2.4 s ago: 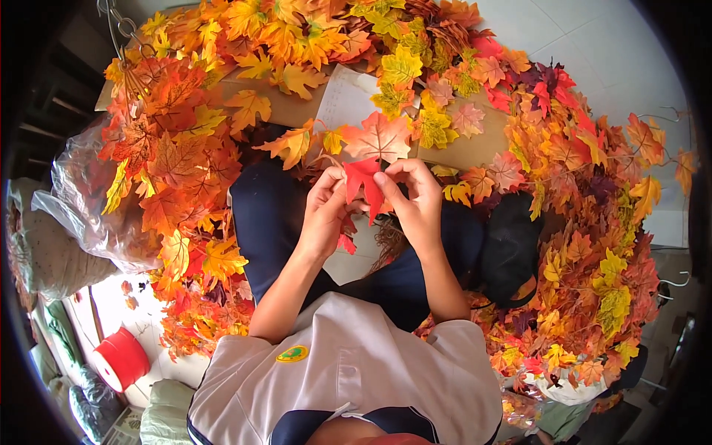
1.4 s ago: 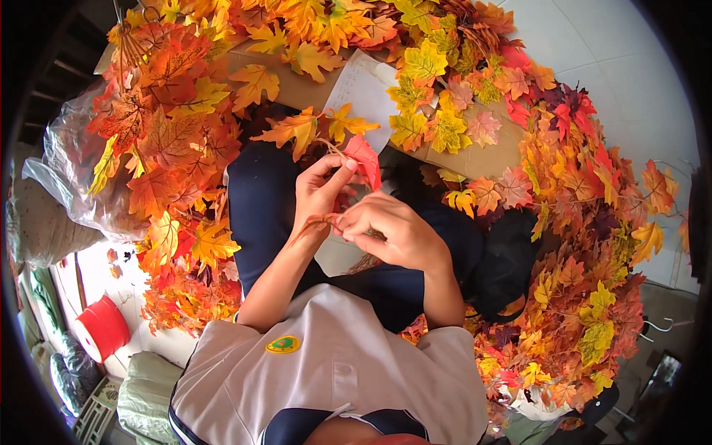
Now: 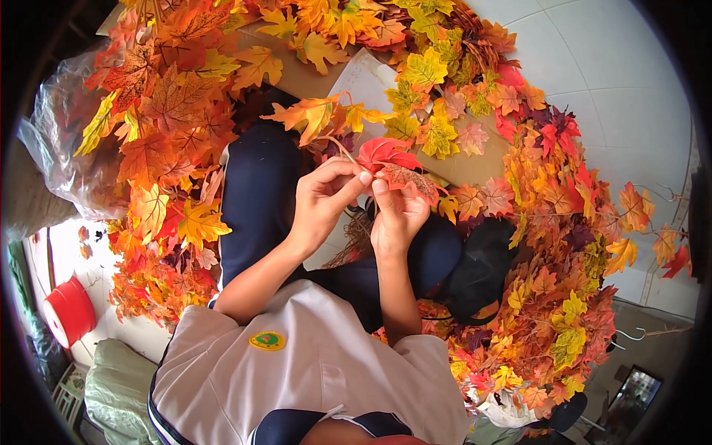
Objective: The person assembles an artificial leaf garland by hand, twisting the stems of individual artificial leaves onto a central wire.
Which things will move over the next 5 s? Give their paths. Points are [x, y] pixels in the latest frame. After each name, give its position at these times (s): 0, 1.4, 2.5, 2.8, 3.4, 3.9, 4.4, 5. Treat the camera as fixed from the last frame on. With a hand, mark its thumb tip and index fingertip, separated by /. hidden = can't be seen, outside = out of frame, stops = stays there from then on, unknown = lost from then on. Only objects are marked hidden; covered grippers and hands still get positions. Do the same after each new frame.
artificial leaf garland on a brown wire stem: [376, 172] [374, 191] [334, 184] [331, 188] [332, 177] [346, 179] [301, 168] [324, 173]
pale pink maple leaf: [473, 139] [473, 139] [473, 139] [473, 139] [473, 139] [473, 139] [473, 139] [470, 109]
small yellow maple leaf: [362, 116] [363, 126] [318, 132] outside hidden hidden hidden hidden
left hand: [366, 178]/[368, 178] [361, 191]/[367, 185] [335, 199]/[328, 171] [321, 191]/[318, 173] [327, 172]/[336, 171] [338, 190]/[349, 184] [301, 173]/[304, 175] [320, 172]/[326, 178]
right hand: [377, 184]/[397, 172] [383, 192]/[397, 182] [338, 131]/[338, 118] outside [392, 187]/[398, 167] [361, 229]/[353, 232] [401, 154]/[394, 154] [486, 117]/[492, 111]

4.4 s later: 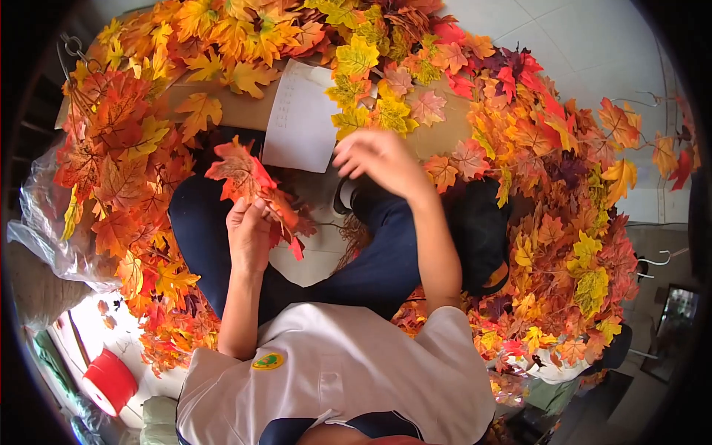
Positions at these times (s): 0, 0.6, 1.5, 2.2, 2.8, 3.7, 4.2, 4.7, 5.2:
artificial leaf garland on a brown wire stem: [261, 191] [283, 190] [314, 180] [301, 170] [324, 189] [286, 215] [261, 214] [248, 198] [254, 181]
pale pink maple leaf: [428, 108] [414, 79] [319, 144] [317, 146] hidden hidden hidden hidden hidden
left hand: [262, 196]/[266, 197] [279, 190]/[287, 194] [319, 176]/[322, 176] [320, 180]/[322, 178] [344, 212]/[346, 210] [310, 244]/[313, 241] [269, 225]/[275, 227] [214, 192]/[222, 191] [226, 177]/[235, 176]
right hand: [353, 147]/[348, 149] [432, 82]/[437, 74] [347, 173]/[345, 155] [339, 174]/[341, 157] [336, 173]/[337, 159] [327, 244]/[327, 237] [311, 272]/[304, 247] [367, 224]/[364, 226] [393, 212]/[396, 204]

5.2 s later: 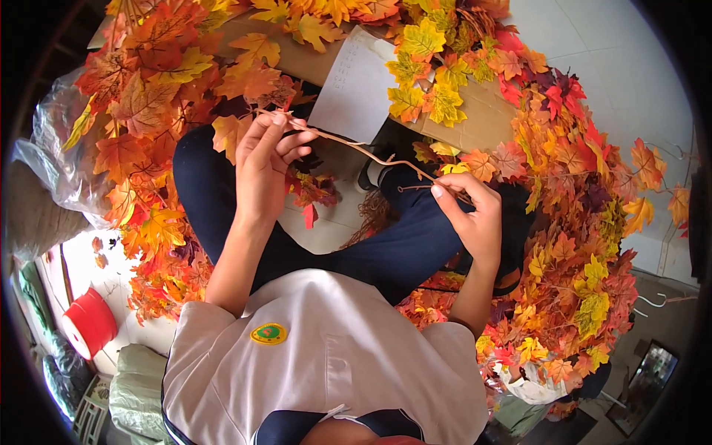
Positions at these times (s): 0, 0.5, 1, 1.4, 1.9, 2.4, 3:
artificial leaf garland on a brown wire stem: [306, 129] [298, 129] [305, 119] [305, 118] [306, 114] [281, 124] [251, 140]
left hand: [275, 119]/[285, 121] [275, 124]/[286, 121] [259, 114]/[267, 110] [243, 111]/[253, 106] [232, 109]/[242, 101] [226, 115]/[232, 106] [223, 131]/[232, 125]
right hand: [437, 190]/[442, 183] [450, 181]/[454, 172] [473, 170]/[475, 159] [477, 175]/[485, 162] [491, 171]/[494, 161] [477, 187]/[477, 182] [377, 193]/[377, 190]

